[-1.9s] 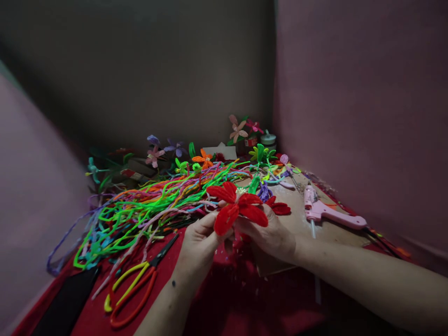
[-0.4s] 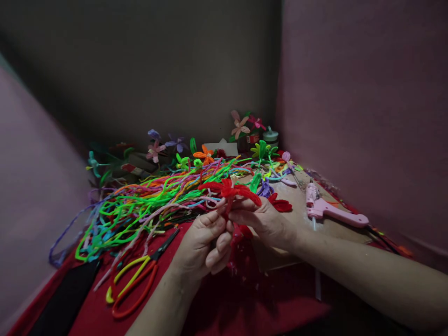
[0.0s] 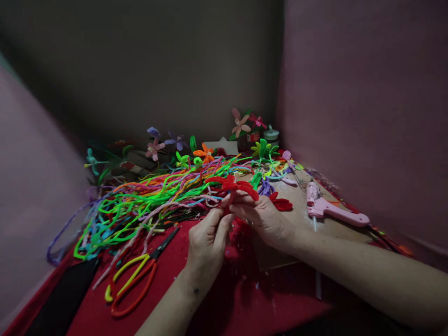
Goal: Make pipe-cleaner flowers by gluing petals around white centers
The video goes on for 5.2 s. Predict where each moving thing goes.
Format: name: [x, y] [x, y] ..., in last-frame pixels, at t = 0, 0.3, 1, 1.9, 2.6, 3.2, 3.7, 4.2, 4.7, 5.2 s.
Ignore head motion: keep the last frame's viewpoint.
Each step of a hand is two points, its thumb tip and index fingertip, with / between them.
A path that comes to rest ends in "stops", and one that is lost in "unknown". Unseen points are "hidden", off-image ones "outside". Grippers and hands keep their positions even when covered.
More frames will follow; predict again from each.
red pipe-cleaner flower with white center: [232, 188] [233, 188] [233, 186] [235, 201] [234, 207] [230, 212] [230, 212] [245, 174] [243, 185] [238, 187]
left hand: [233, 216]/[233, 231] [232, 212]/[231, 230] [230, 212]/[232, 223] [199, 205]/[208, 210] [220, 231]/[223, 247] unknown
right hand: [231, 208]/[225, 203] [232, 207]/[222, 205] [231, 210]/[223, 207] [234, 222]/[236, 232] [234, 223]/[229, 228] [237, 219]/[232, 218] [236, 219]/[231, 220] [239, 194]/[233, 196] [235, 202]/[230, 205] [230, 208]/[225, 209]

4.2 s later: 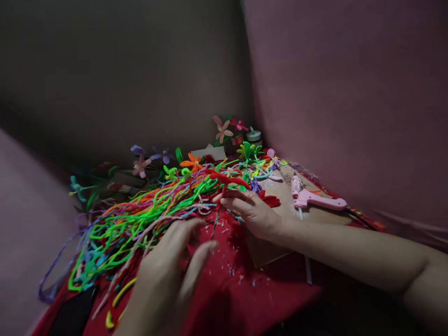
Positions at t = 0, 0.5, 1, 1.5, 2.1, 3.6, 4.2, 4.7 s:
red pipe-cleaner flower with white center: [226, 181] [228, 191] [222, 193] [218, 192] [224, 194] [222, 194] [218, 190] [219, 191]
left hand: [215, 241]/[207, 222] [217, 219]/[219, 221] [223, 216]/[223, 225] [217, 217]/[220, 227] [219, 223]/[223, 217] [218, 223]/[222, 225] [218, 216]/[220, 225] [217, 216]/[221, 225]
right hand: [223, 201]/[218, 203] [220, 208]/[217, 212] [216, 215]/[212, 217] [218, 215]/[215, 217] [219, 213]/[215, 209] [219, 216]/[219, 209] [218, 211]/[215, 214] [219, 212]/[212, 209]

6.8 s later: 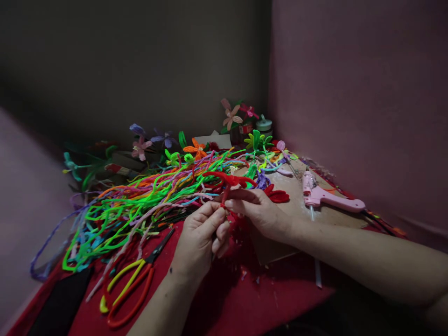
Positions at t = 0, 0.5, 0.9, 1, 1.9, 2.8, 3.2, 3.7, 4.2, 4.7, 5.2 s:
left hand: [227, 207]/[228, 211] [228, 209]/[233, 204] [228, 217]/[232, 211] [229, 215]/[233, 212] [228, 209]/[230, 212] [227, 208]/[228, 212] [220, 213]/[223, 214] [227, 213]/[230, 210] [227, 210]/[232, 217] [228, 210]/[230, 220] [230, 209]/[234, 214]
right hand: [225, 203]/[219, 203] [228, 204]/[224, 198] [228, 205]/[224, 204] [228, 206]/[223, 206] [227, 203]/[221, 199] [230, 203]/[221, 208] [230, 210]/[215, 214] [229, 201]/[216, 204] stops

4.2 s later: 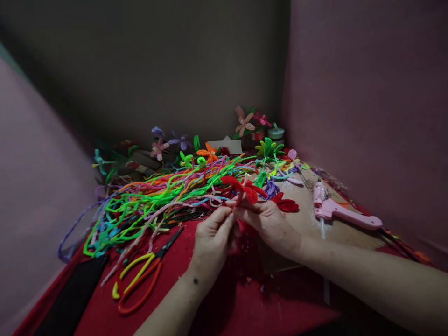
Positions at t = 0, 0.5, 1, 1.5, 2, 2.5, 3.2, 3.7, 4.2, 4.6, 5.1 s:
left hand: [236, 214]/[241, 221] [238, 213]/[239, 223] [239, 213]/[242, 218] [236, 216]/[241, 218] [235, 213]/[239, 214] [237, 213]/[236, 224] [237, 218]/[237, 209] [232, 217]/[237, 206] [236, 213]/[239, 218] [236, 212]/[239, 220] [232, 218]/[235, 210]
right hand: [234, 210]/[222, 207] [236, 211]/[226, 204] [235, 205]/[224, 206] [234, 206]/[224, 211] [232, 213]/[221, 206] [234, 207]/[222, 208] [235, 208]/[228, 205] [234, 212]/[227, 207] [233, 207]/[224, 206] [236, 210]/[231, 205] [236, 207]/[229, 201]

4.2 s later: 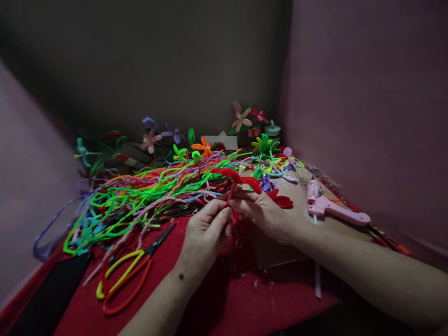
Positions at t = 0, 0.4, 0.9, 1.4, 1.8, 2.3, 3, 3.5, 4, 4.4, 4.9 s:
left hand: [232, 209]/[235, 214] [233, 207]/[235, 215] [228, 214]/[230, 206] [227, 207]/[232, 208] [231, 205]/[234, 202] [230, 205]/[230, 215] [232, 207]/[231, 207] [229, 208]/[232, 210] [228, 207]/[228, 216] [230, 206]/[230, 215] [231, 208]/[236, 212]
right hand: [230, 202]/[220, 202] [232, 205]/[227, 200] [232, 202]/[225, 196] [231, 204]/[220, 202] [231, 204]/[224, 202] [231, 204]/[224, 198] [233, 201]/[228, 196] [229, 205]/[226, 202] [229, 208]/[225, 207] [230, 205]/[224, 202] [231, 209]/[227, 201]

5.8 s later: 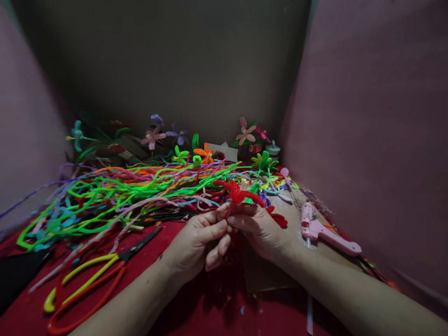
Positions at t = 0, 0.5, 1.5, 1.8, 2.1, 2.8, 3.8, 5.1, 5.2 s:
left hand: [230, 221]/[239, 212] [234, 223]/[233, 224] [228, 217]/[226, 229] [229, 216]/[229, 227] [228, 216]/[230, 230] [231, 218]/[231, 223] stops

